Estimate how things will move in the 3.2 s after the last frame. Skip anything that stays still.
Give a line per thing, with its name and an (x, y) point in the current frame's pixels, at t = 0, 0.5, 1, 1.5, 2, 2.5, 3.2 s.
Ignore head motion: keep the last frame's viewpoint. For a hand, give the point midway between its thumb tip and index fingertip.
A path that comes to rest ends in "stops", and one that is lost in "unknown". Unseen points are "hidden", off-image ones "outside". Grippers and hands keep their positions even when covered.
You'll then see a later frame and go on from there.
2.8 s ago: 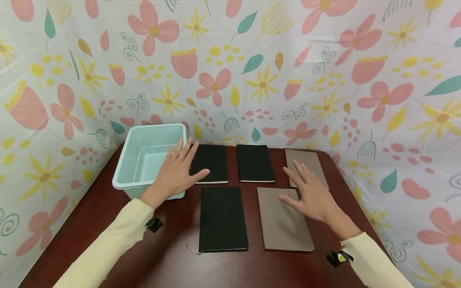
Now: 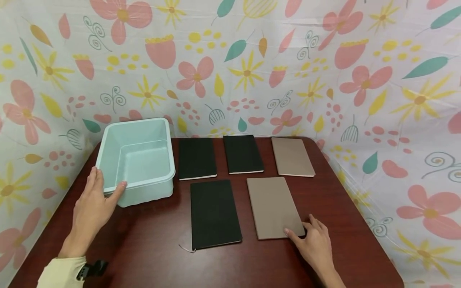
tan notebook: (274, 207) (274, 207) (275, 207) (276, 208) (277, 207) (278, 186) (233, 142)
right hand: (302, 227) (301, 226) (302, 223) (306, 219) (309, 212) (312, 193) (271, 141)

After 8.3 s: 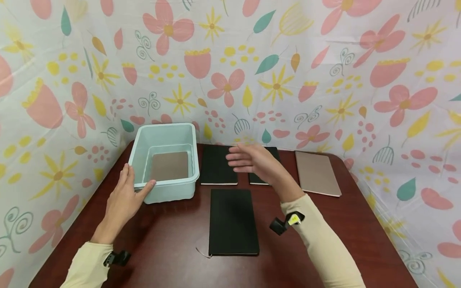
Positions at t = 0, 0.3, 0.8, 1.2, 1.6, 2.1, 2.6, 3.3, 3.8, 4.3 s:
right hand: (240, 147) (256, 170) (264, 204) (263, 225) (260, 233) (257, 239) stops

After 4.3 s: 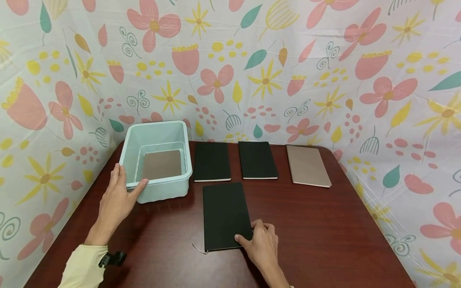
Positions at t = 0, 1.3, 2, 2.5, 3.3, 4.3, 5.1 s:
black notebook with ribbon bookmark: (227, 216) (226, 213) (234, 200) (232, 176) (186, 138) (161, 147) (158, 157)
right hand: (250, 231) (252, 217) (261, 207) (263, 183) (216, 137) (182, 139) (176, 147)

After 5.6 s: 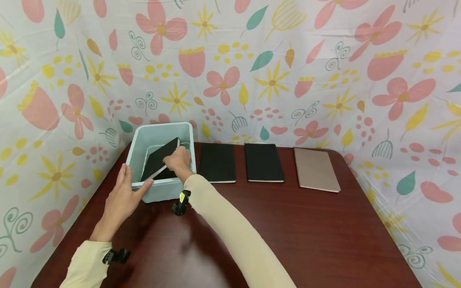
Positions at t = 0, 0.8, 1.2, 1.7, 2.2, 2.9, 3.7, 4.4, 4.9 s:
right hand: (175, 159) (175, 166) (176, 157) (185, 145) (255, 140) (319, 157) (344, 176) (339, 184) (338, 189)

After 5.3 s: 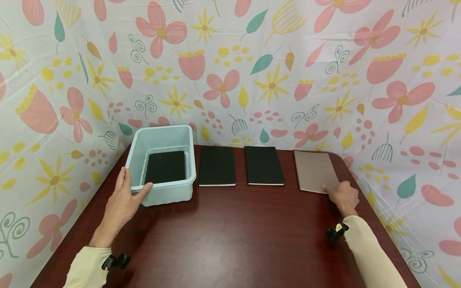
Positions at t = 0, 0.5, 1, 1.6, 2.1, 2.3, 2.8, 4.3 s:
tan notebook: (316, 171) (316, 171) (317, 171) (319, 171) (324, 171) (324, 169) (315, 157) hidden
right hand: (341, 188) (339, 182) (342, 179) (345, 177) (350, 180) (351, 178) (344, 166) unknown

